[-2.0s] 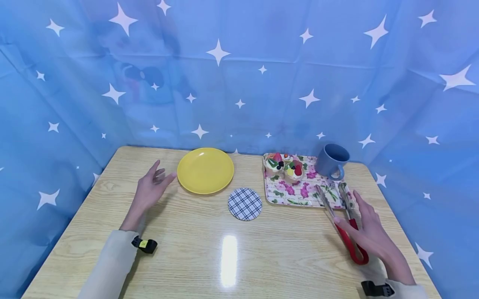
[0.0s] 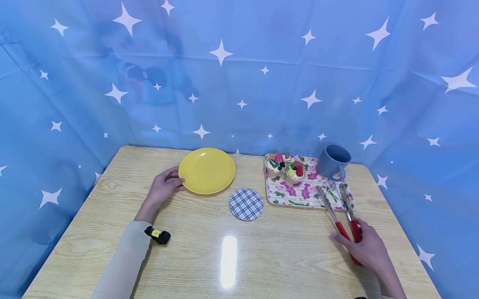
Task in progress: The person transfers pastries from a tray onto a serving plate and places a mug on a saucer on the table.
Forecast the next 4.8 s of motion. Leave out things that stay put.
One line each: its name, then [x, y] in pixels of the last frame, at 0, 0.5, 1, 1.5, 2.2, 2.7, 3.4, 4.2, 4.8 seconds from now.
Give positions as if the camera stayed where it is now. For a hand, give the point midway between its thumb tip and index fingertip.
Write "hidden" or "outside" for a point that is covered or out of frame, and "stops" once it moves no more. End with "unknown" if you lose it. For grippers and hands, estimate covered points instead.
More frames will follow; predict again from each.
metal tongs with red handles: [344, 221] [345, 221] [343, 219] [341, 216] [334, 208] [329, 204] [321, 198] [314, 192] [314, 191]
right hand: [352, 227] [353, 225] [355, 225] [350, 221] [340, 213] [335, 209] [329, 203] [320, 199] [322, 196]

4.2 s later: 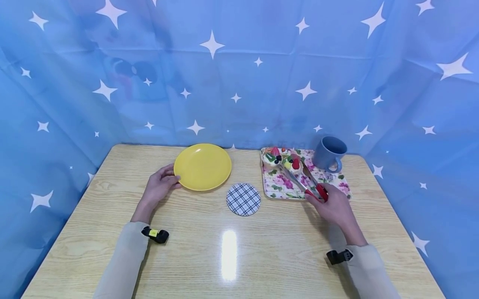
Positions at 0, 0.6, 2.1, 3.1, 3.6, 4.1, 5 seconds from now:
metal tongs with red handles: [311, 185] [311, 184] [314, 181] [309, 177] [300, 174] [291, 173] [275, 171]
cream tart with red strawberry and yellow fruit: [292, 165] [293, 164] [296, 160] [287, 154] [280, 152] [269, 153] [254, 151]
right hand: [317, 192] [320, 189] [323, 188] [316, 185] [308, 182] [299, 182] [282, 178]

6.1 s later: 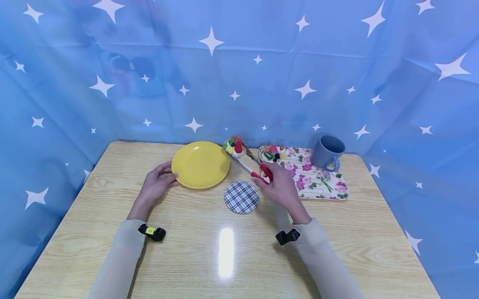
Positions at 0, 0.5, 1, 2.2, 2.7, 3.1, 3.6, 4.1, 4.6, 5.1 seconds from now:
metal tongs with red handles: [255, 167] [245, 165] [234, 163] [221, 158] [217, 158] [214, 159] [215, 159] [217, 159] [222, 159] [227, 159]
cream tart with red strawberry and yellow fruit: [234, 148] [224, 147] [214, 146] [202, 145] [198, 145] [195, 147] stops
right hand: [262, 173] [252, 172] [242, 169] [228, 165] [225, 166] [222, 164] [222, 165] [226, 165] [231, 167] [236, 167]

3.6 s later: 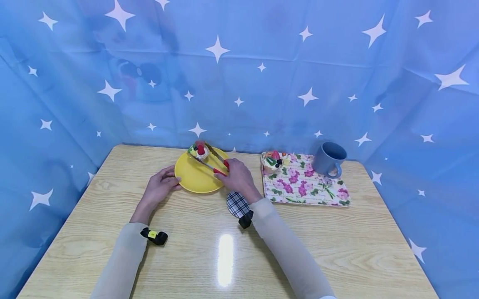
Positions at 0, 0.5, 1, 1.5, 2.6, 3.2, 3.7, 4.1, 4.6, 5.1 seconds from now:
metal tongs with red handles: [218, 164] [220, 163] [225, 163] [230, 163] [247, 166] [259, 167] [270, 167] [280, 168] [287, 169] [290, 173]
right hand: [225, 170] [229, 170] [234, 172] [239, 171] [255, 171] [266, 175] [278, 173] [286, 175] [294, 175] [297, 181]

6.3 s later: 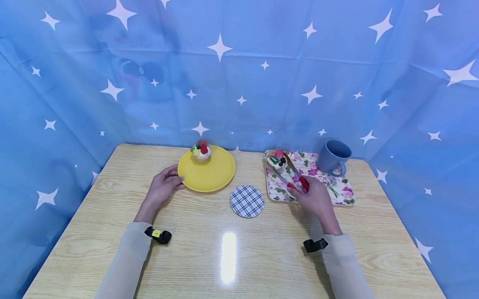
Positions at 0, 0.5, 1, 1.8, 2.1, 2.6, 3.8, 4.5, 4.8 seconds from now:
metal tongs with red handles: [293, 179] [292, 179] [293, 179] [294, 178] [294, 177] [292, 178] [277, 175] [267, 172] [262, 172]
cream tart with pink and green fruit and dark berries: [277, 159] [277, 159] [277, 159] [278, 158] [277, 157] [275, 157] [259, 155] [249, 154] [243, 154]
right hand: [300, 186] [300, 185] [299, 185] [300, 183] [300, 183] [298, 184] [284, 180] [273, 179] [269, 180]

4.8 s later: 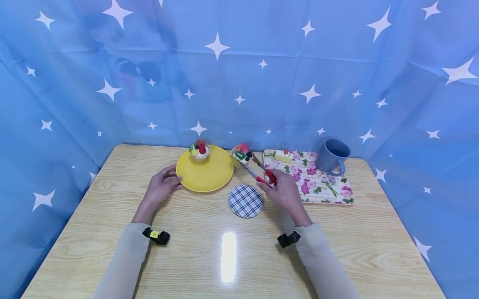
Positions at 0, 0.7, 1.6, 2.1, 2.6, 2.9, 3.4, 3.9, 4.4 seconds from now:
metal tongs with red handles: [260, 172] [252, 171] [243, 171] [239, 172] [239, 171] [242, 171] [247, 172] [254, 173] [265, 172]
cream tart with pink and green fruit and dark berries: [242, 154] [233, 153] [224, 155] [219, 157] stops
right hand: [267, 180] [259, 177] [249, 177] [246, 178] [247, 178] [249, 178] [255, 179] [262, 180] [270, 182]

